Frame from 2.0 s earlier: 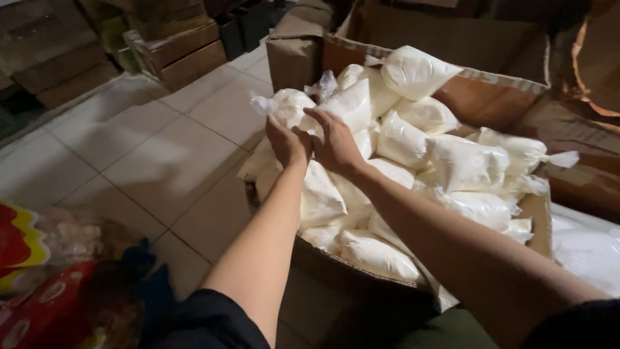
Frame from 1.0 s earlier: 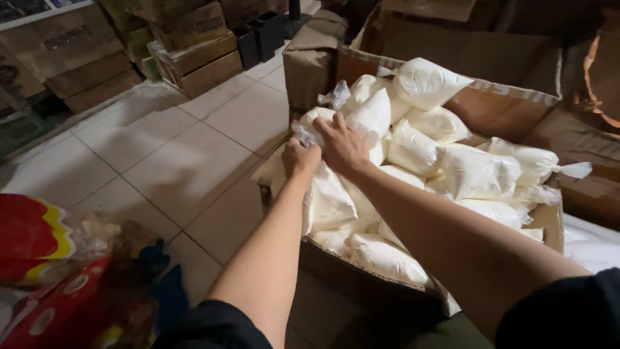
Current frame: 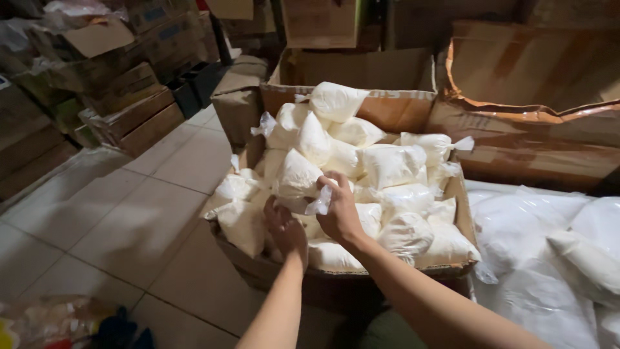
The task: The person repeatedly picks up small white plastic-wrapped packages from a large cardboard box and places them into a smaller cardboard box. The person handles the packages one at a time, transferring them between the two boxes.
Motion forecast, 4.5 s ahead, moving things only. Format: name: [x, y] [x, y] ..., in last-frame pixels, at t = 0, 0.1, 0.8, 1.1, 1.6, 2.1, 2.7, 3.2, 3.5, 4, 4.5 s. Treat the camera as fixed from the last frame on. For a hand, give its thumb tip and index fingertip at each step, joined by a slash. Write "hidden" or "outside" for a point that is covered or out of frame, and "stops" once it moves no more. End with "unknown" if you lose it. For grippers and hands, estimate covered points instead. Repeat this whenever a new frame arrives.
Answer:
knotted plastic bag of white powder: [298, 180] [308, 185] [364, 198] [369, 201] [399, 210] [445, 222] [504, 250] [600, 275] outside outside outside
left hand: [284, 210]/[275, 196] [290, 202]/[281, 187] [404, 217]/[335, 168] [402, 212]/[346, 178] [397, 187]/[395, 177] [415, 185]/[422, 181] [544, 229]/[471, 208] outside/[596, 246] outside outside outside
right hand: [310, 203]/[317, 184] [320, 193]/[327, 179] [374, 184]/[379, 162] [387, 176]/[394, 162] [425, 231]/[422, 184] [503, 206]/[472, 196] [586, 251]/[539, 240] outside outside outside outside

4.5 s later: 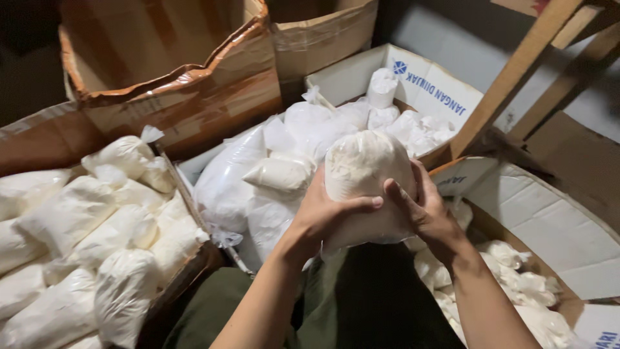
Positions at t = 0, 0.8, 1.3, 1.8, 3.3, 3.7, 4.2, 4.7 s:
knotted plastic bag of white powder: [368, 186] [499, 194] [521, 202] [521, 196] [488, 222] [478, 233] [471, 233] [477, 229]
left hand: [380, 204]/[356, 158] [477, 226]/[485, 176] [492, 229]/[502, 190] [508, 214]/[493, 175] [476, 241]/[472, 223] [468, 237]/[467, 225] [457, 235]/[457, 223] [444, 230]/[443, 223]
right hand: [391, 182]/[392, 158] [506, 218]/[500, 149] [522, 214]/[526, 176] [513, 203]/[524, 188] [458, 237]/[465, 235] [465, 232]/[480, 230] [465, 236]/[482, 226] [471, 227]/[484, 219]

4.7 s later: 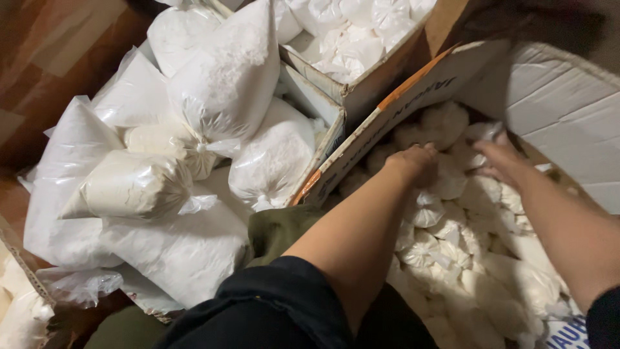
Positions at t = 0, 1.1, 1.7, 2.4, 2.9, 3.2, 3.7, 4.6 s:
knotted plastic bag of white powder: [479, 143] [474, 157] hidden hidden hidden hidden hidden hidden
left hand: [425, 170]/[427, 155] [428, 203]/[433, 174] [438, 220]/[432, 213] [189, 266]/[217, 261] outside outside outside outside
right hand: [469, 145]/[491, 125] [467, 186]/[461, 173] [454, 200]/[450, 197] [279, 221]/[305, 225] [31, 313]/[62, 294] outside outside outside

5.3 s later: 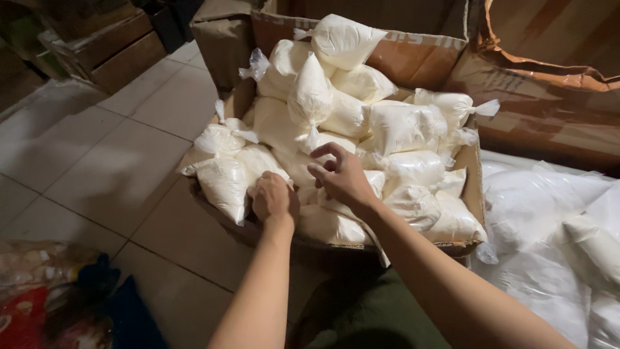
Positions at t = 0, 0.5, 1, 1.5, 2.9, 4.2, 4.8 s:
knotted plastic bag of white powder: [224, 186] [224, 184] [299, 182] [322, 175] [528, 263] outside outside
left hand: [288, 181]/[272, 182] [286, 176]/[277, 179] [301, 142]/[289, 161] [285, 130]/[299, 141] [506, 257]/[502, 239] outside/[619, 321] outside
right hand: [309, 167]/[312, 157] [332, 168]/[334, 161] [343, 165]/[331, 171] [371, 163]/[335, 170] [601, 282]/[595, 229] outside outside

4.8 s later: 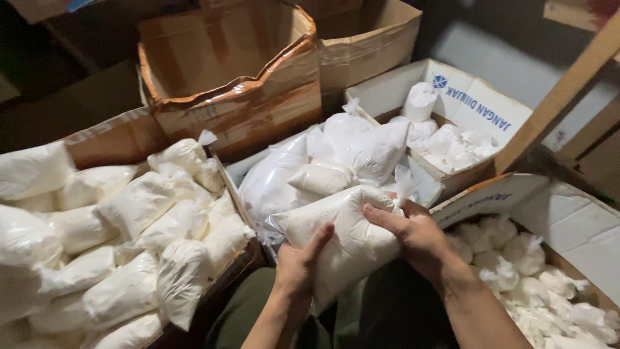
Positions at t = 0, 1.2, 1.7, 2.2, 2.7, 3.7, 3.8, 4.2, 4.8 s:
knotted plastic bag of white powder: [341, 238] [522, 196] [539, 220] [491, 245] [450, 268] hidden hidden hidden hidden
left hand: [328, 227]/[330, 223] [508, 176]/[504, 181] [518, 202]/[505, 215] [494, 238]/[493, 225] [465, 265]/[451, 259] [443, 243]/[439, 235] [444, 243]/[438, 235] stops
right hand: [370, 207]/[359, 199] [561, 184]/[567, 178] [564, 211]/[586, 206] [502, 242]/[513, 240] [450, 251]/[452, 245] [441, 256]/[436, 253] [437, 257]/[432, 255] [421, 254]/[416, 254] [423, 256]/[416, 257]

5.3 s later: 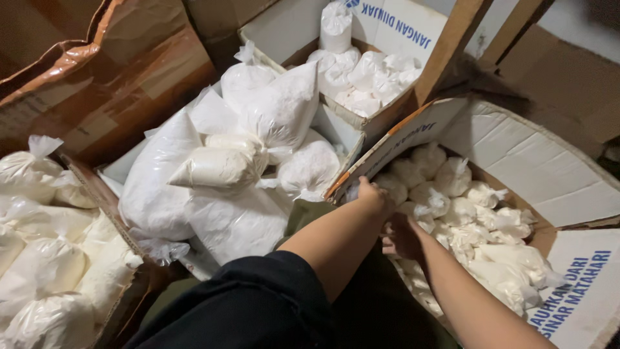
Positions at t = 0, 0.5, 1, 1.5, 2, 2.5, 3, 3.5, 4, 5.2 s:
small plastic bag of white powder: [108, 269] [108, 269] [108, 269] [108, 269] [108, 269] [108, 269] [108, 269] [123, 266] [105, 267] [94, 261]
left hand: [387, 223]/[381, 206] [403, 222]/[411, 210] [437, 208]/[436, 206] [381, 192]/[373, 181] [257, 207]/[255, 183] [137, 264]/[104, 235] [116, 293]/[103, 271] [110, 280]/[116, 269] [26, 286]/[34, 277] outside
right hand: [385, 212]/[378, 216] [421, 208]/[416, 210] [446, 203]/[434, 199] [411, 175]/[401, 168] [299, 174]/[297, 164] [145, 250]/[152, 235] [94, 298]/[100, 270] [113, 282]/[118, 266] [96, 295]/[113, 270] [53, 290]/[76, 242]

